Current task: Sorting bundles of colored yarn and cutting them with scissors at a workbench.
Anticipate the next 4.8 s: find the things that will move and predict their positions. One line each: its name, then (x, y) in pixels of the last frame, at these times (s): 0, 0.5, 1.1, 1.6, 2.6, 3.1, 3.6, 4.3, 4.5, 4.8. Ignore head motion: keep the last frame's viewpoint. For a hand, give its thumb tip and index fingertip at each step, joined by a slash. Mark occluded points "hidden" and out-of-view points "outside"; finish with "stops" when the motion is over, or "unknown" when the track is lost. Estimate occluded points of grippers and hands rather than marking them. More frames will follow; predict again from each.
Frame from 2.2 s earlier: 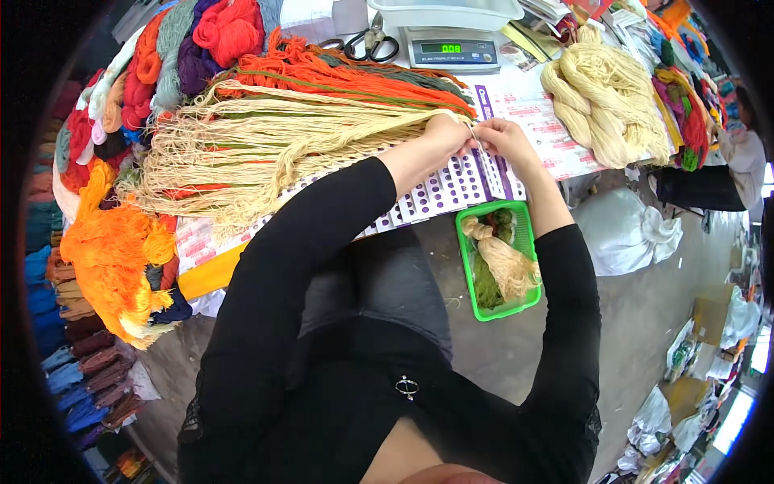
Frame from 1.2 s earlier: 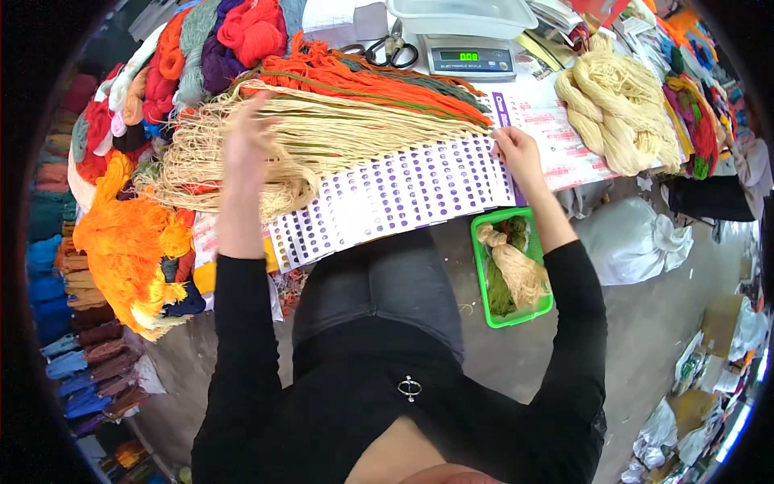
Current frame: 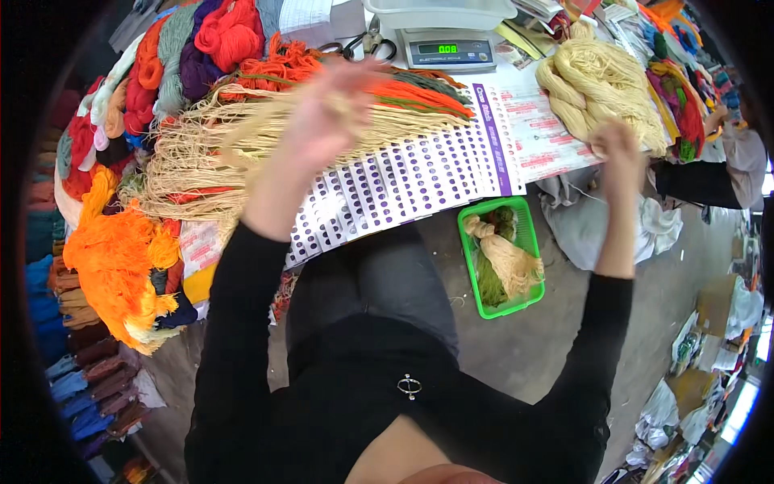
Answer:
thin bundle of cream yarn strands: (296, 121) (363, 141) (328, 145) (297, 150) (287, 236) (279, 331) (674, 162) (715, 173) (713, 124) (650, 75)
left hand: (340, 64)/(362, 62) (480, 122)/(484, 133) (455, 74)/(464, 74) (233, 88)/(244, 86) (293, 255)/(320, 171) unknown
right hand: (611, 135)/(613, 127) (492, 132)/(491, 133) (490, 134)/(489, 136) (485, 132)/(483, 138) (287, 229)/(323, 232) unknown

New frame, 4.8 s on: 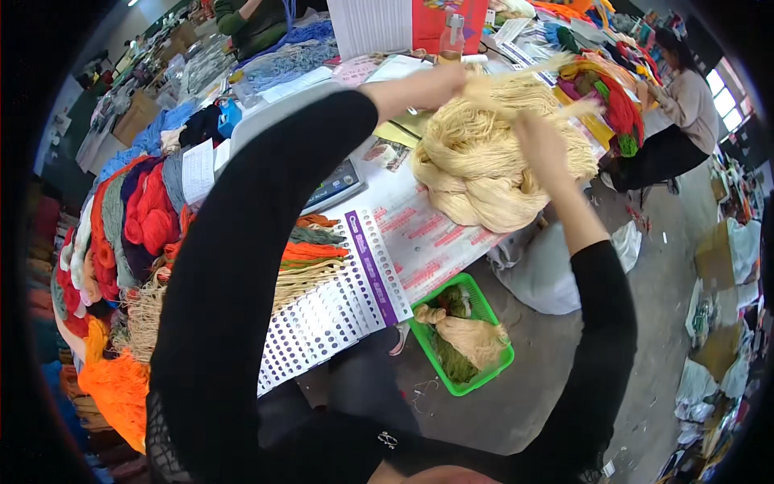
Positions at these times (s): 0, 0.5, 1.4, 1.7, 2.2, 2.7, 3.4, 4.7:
thin bundle of cream yarn strands: (520, 97) (471, 111) hidden hidden hidden hidden hidden hidden
short orange yarn bundle: hidden hidden hidden hidden hidden (114, 419) (99, 404) (184, 411)
left hand: (446, 83)/(449, 84) (441, 173)/(455, 156) (441, 172)/(447, 151) (457, 183)/(478, 162) (453, 204)/(467, 190) (107, 337)/(100, 329) (89, 403)/(84, 405) (142, 417)/(127, 411)
right hand: (507, 114)/(513, 115) (490, 143)/(483, 131) (485, 99)/(483, 92) (525, 138)/(526, 135) (506, 138)/(508, 119) (482, 148)/(486, 124) (187, 358)/(158, 335) (156, 409)/(154, 390)

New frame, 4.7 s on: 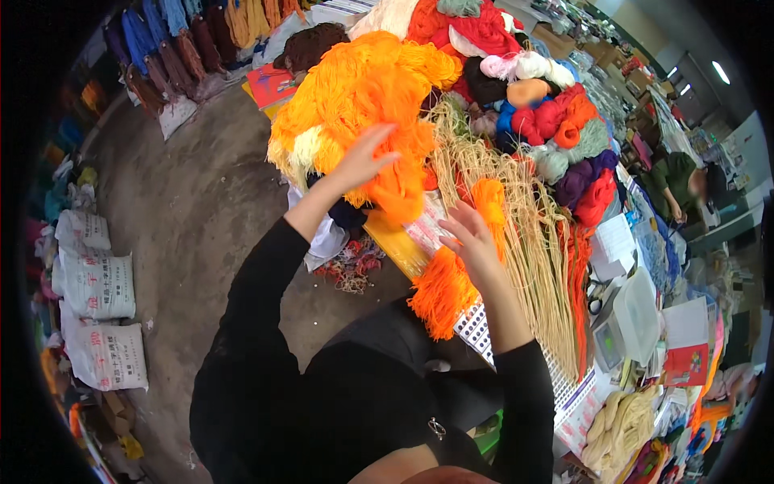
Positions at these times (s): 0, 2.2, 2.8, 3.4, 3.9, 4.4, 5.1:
short orange yarn bundle: (460, 266) (498, 264) (479, 289) (420, 363) (507, 440) (490, 459) outside
second short orange yarn bundle: (389, 151) (381, 173) (367, 167) (384, 251) (417, 426) (483, 389) outside
left hand: (397, 157)/(396, 127) (402, 138)/(413, 130) (343, 101)/(364, 85) (376, 213)/(393, 197) (421, 361)/(462, 345) (486, 373)/(520, 355) (414, 382)/(414, 383)
right hand: (456, 221)/(460, 205) (548, 228)/(553, 209) (527, 263)/(529, 245) (461, 344)/(475, 287) (545, 463)/(548, 452) (534, 462)/(554, 438) outside

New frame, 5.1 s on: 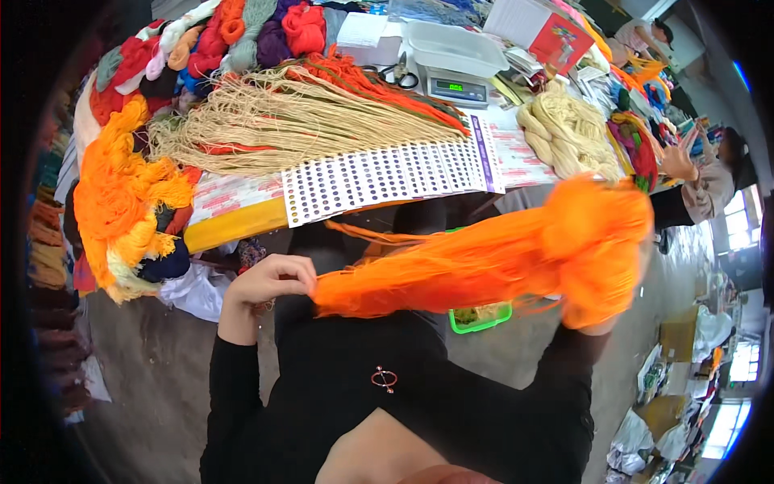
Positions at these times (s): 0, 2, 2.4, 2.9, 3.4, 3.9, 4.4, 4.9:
short orange yarn bundle: (520, 257) (581, 125) stops
long orange yarn hank: hidden (111, 207) (85, 204) (153, 127) (386, 29) (569, 109) (622, 195) (628, 216)
left hand: (309, 293)/(310, 293) (104, 153)/(99, 161) unknown
right hand: (620, 223)/(618, 190) (561, 140)/(553, 117) (533, 140)/(522, 120) (155, 124)/(129, 105) (571, 8)/outside (679, 218)/(683, 205) (680, 281)/(696, 264) (666, 295)/(681, 278)

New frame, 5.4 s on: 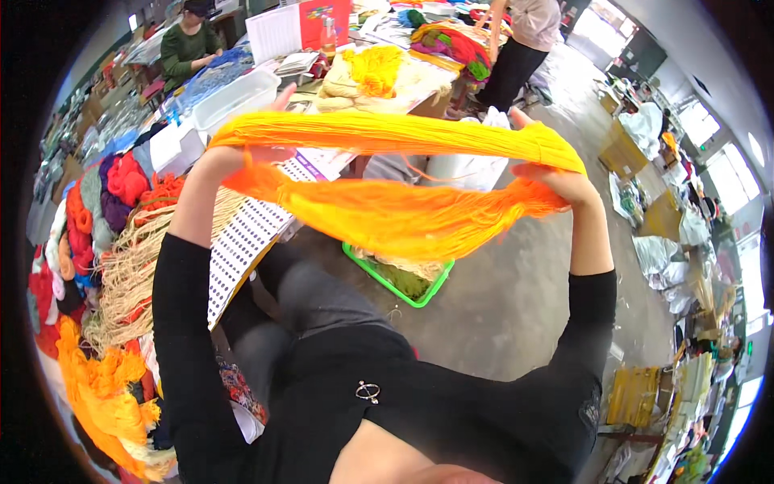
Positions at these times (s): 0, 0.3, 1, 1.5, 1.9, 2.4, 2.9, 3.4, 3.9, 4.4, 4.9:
long orange yarn hank: (399, 181) (407, 145) (398, 224) (391, 222) (383, 233) (344, 266) (319, 291) (314, 289) (305, 295) (294, 286) (310, 280)
large black-handled scissors: (212, 155) (212, 155) (212, 155) (212, 155) (212, 155) (212, 155) (205, 161) (213, 152) (295, 194) (351, 292) (350, 284)
left hand: (283, 143)/(288, 86) (360, 172)/(374, 129) (356, 174)/(394, 170) (375, 224)/(373, 209) (335, 228)/(334, 222) (350, 277)/(356, 297) (314, 295)/(323, 307) (307, 294)/(316, 299) (282, 295)/(297, 301) (270, 290)/(281, 302) (317, 294)/(314, 307)
right hand: (519, 162)/(513, 121) (493, 120)/(478, 76) (431, 218)/(441, 172) (437, 187)/(388, 172) (435, 170)/(398, 163) (388, 228)/(379, 234) (209, 169)/(212, 163) (209, 154)/(220, 152) (285, 200)/(285, 203) (361, 301)/(353, 309) (349, 300)/(345, 298)

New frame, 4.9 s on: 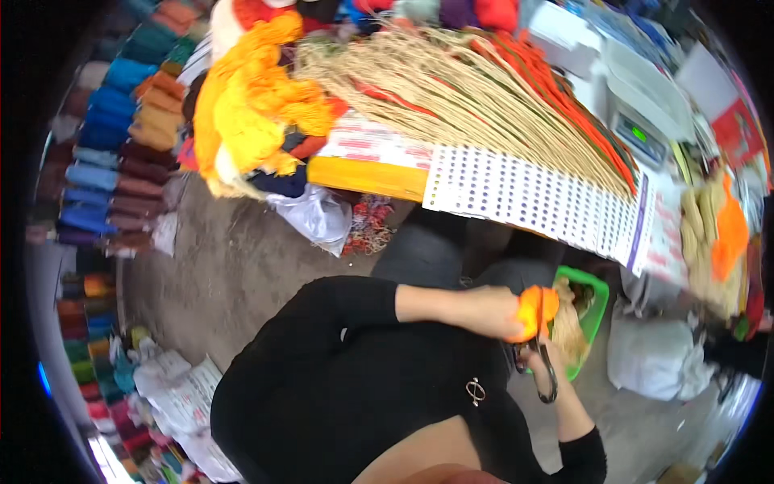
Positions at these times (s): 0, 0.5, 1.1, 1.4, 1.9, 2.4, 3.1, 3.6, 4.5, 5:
long orange yarn hank: (535, 312) (533, 325) (561, 331) (422, 267) (390, 250) (390, 252) (436, 259) (399, 254) (381, 243) (385, 237)
large black-handled scissors: (539, 345) (546, 352) (577, 385) (593, 367) (563, 340) (558, 324) (603, 366) (519, 335) (446, 299) (465, 290)
left hand: (523, 331)/(506, 324) (523, 337)/(506, 326) (554, 359)/(537, 348) (368, 290)/(405, 288) (175, 179)/(173, 174) (167, 187)/(170, 180) (205, 171)/(218, 159) (217, 171)/(223, 179) (220, 172)/(227, 182) (224, 172)/(232, 175)
right hand: (524, 350)/(523, 341) (529, 349)/(526, 345) (590, 361)/(578, 365) (599, 350)/(593, 348) (559, 344)/(567, 338) (554, 332)/(563, 324) (605, 356)/(603, 357) (517, 341)/(525, 337) (450, 307)/(457, 297) (455, 301)/(460, 298)

